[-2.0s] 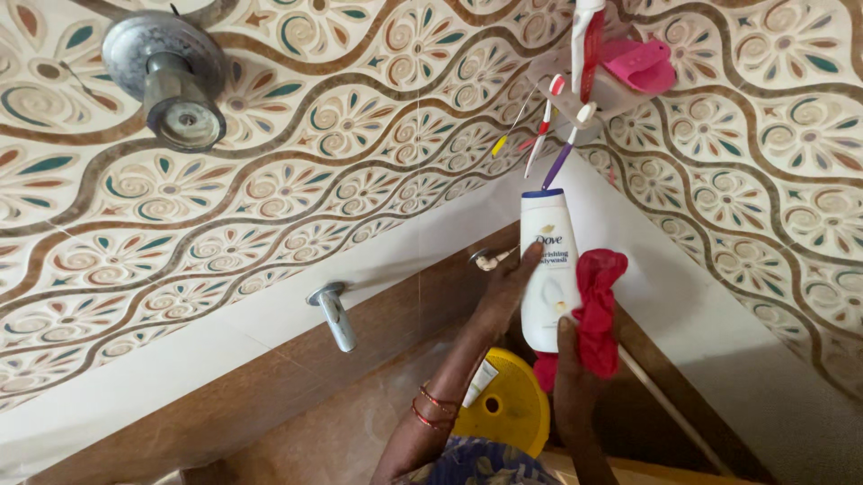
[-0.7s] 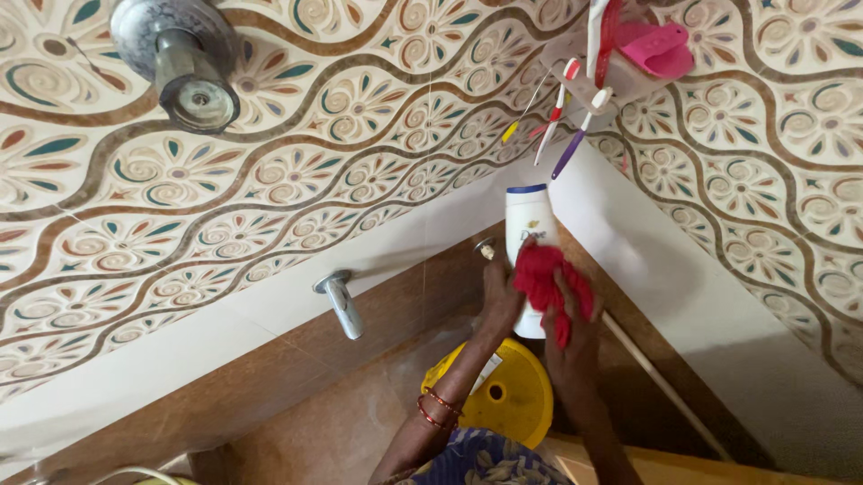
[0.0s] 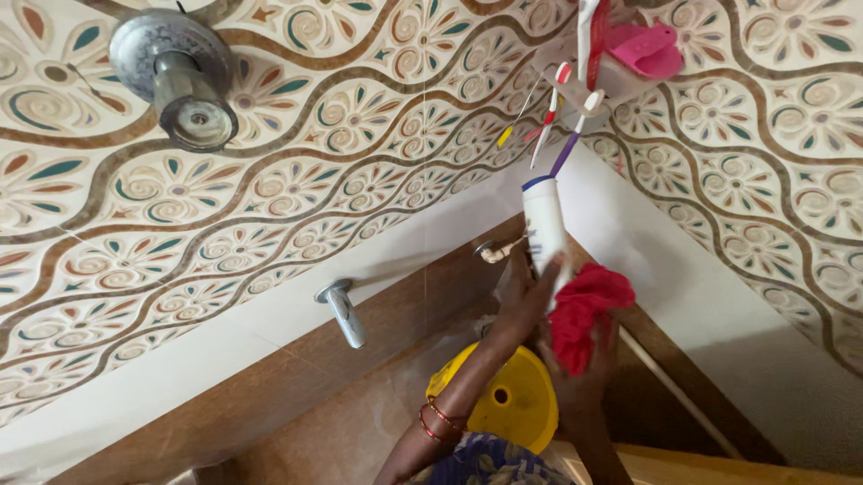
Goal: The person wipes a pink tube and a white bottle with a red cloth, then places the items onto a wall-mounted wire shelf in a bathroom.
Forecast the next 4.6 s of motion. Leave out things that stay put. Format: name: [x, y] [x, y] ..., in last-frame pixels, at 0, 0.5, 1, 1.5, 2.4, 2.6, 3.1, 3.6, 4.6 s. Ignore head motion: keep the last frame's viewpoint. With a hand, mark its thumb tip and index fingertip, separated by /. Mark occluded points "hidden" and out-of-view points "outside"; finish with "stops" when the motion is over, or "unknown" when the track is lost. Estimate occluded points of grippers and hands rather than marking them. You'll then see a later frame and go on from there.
white Dove body wash bottle: [549, 247] [543, 252] [537, 260] [559, 273] [548, 264] [548, 263] [564, 273] [565, 291] [545, 269]
red cloth: [584, 313] [581, 281] [540, 257] [554, 233] [549, 250] [558, 216] [564, 288] [567, 226] [618, 356]
left hand: [561, 261]/[527, 241] [525, 245]/[555, 252] [513, 245]/[550, 247] [511, 249]/[561, 243] [523, 242]/[547, 247] [519, 242]/[544, 244] [532, 249]/[578, 256] [538, 268]/[574, 269] [524, 250]/[574, 270]
right hand: [545, 341]/[594, 307] [566, 295]/[559, 265] [525, 275]/[550, 231] [535, 250]/[543, 221] [534, 263]/[550, 233] [546, 233]/[564, 195] [547, 311]/[563, 276] [548, 249]/[557, 215] [617, 341]/[631, 317]

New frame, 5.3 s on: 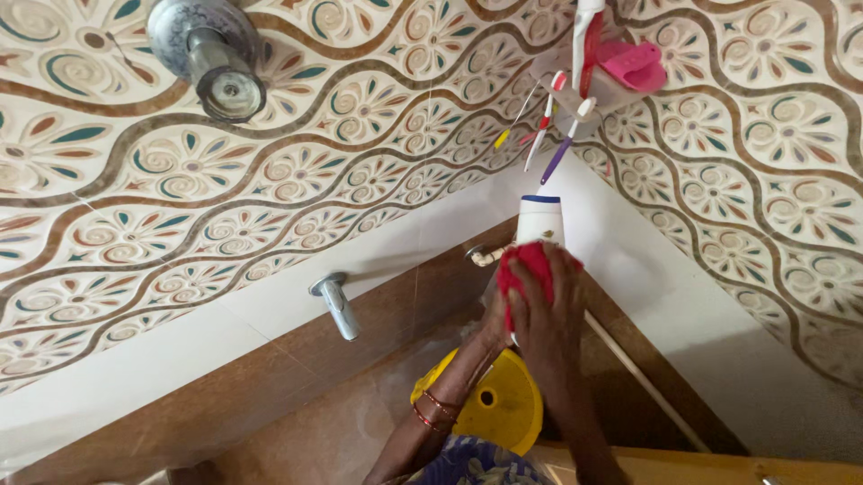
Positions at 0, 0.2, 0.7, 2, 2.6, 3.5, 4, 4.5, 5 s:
white Dove body wash bottle: [538, 267] [547, 270] [549, 277] [537, 266] [558, 272] [579, 290] [571, 280] [537, 248] [518, 262]
red cloth: [531, 276] [534, 287] [532, 313] [562, 292] [564, 331] [619, 303] [623, 265] [575, 319] [539, 302]
left hand: [518, 259]/[554, 258] [524, 262]/[557, 258] [517, 257]/[563, 272] [535, 254]/[557, 253] [557, 261]/[574, 269] [577, 285]/[563, 270] [564, 274]/[558, 262] [541, 257]/[520, 232] [504, 253]/[540, 259]
right hand: [512, 291]/[518, 260] [519, 299]/[525, 271] [506, 331]/[511, 300] [551, 302]/[566, 282] [556, 351]/[574, 338] [611, 301]/[619, 279] [614, 260]/[623, 246] [540, 325]/[586, 302] [521, 326]/[558, 285]

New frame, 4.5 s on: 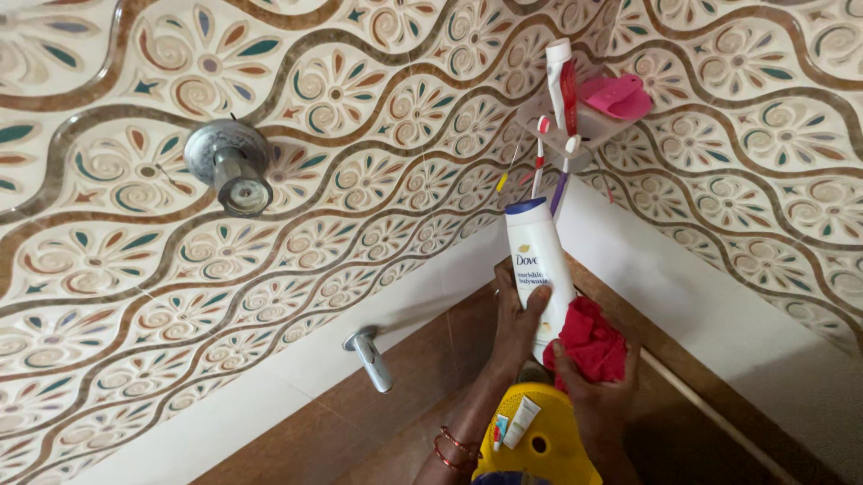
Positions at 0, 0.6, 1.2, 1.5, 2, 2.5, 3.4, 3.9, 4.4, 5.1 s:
white Dove body wash bottle: [541, 276] [528, 291] [519, 293] [542, 313] [521, 296] [527, 291] [560, 287] [562, 290] [567, 290] [541, 301]
red cloth: [589, 341] [547, 327] [519, 344] [544, 249] [547, 313] [564, 376] [537, 369] [524, 343] [525, 332] [561, 357]
left hand: [544, 284]/[524, 262] [512, 284]/[550, 285] [490, 276]/[535, 282] [541, 306]/[553, 298] [505, 282]/[530, 287] [504, 280]/[529, 279] [527, 284]/[559, 293] [529, 290]/[571, 290] [501, 291]/[569, 294] [524, 287]/[548, 295]
right hand: [555, 350]/[598, 323] [533, 353]/[561, 309] [506, 370]/[506, 333] [526, 262]/[546, 224] [538, 321]/[566, 292] [571, 359]/[579, 330] [516, 382]/[508, 361] [521, 368]/[525, 321] [514, 358]/[513, 310] [551, 356]/[579, 325]

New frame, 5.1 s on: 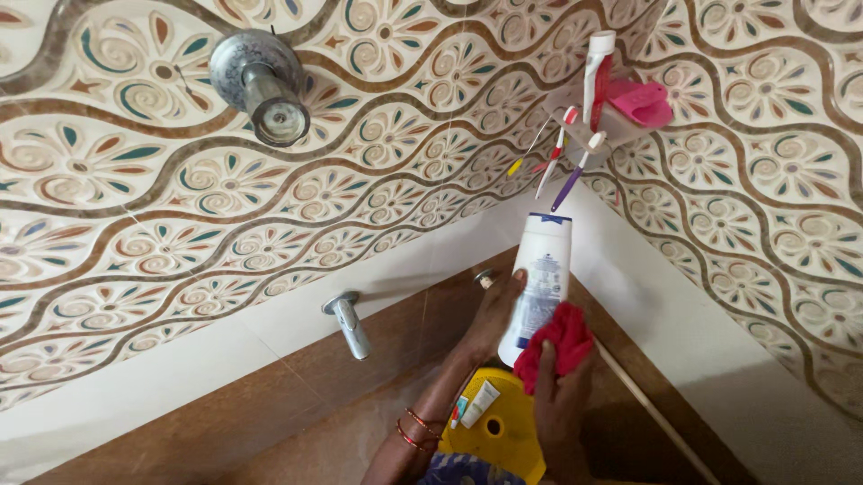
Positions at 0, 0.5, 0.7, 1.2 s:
white Dove body wash bottle: [538, 290] [539, 279] [556, 269] [582, 279]
red cloth: [557, 345] [561, 334] [582, 337] [589, 261]
left hand: [524, 274]/[544, 284] [527, 261]/[540, 256] [551, 258]/[556, 251] [548, 265]/[576, 269]
right hand: [548, 344]/[576, 317] [554, 332]/[579, 306] [570, 337]/[591, 314] [571, 276]/[620, 232]

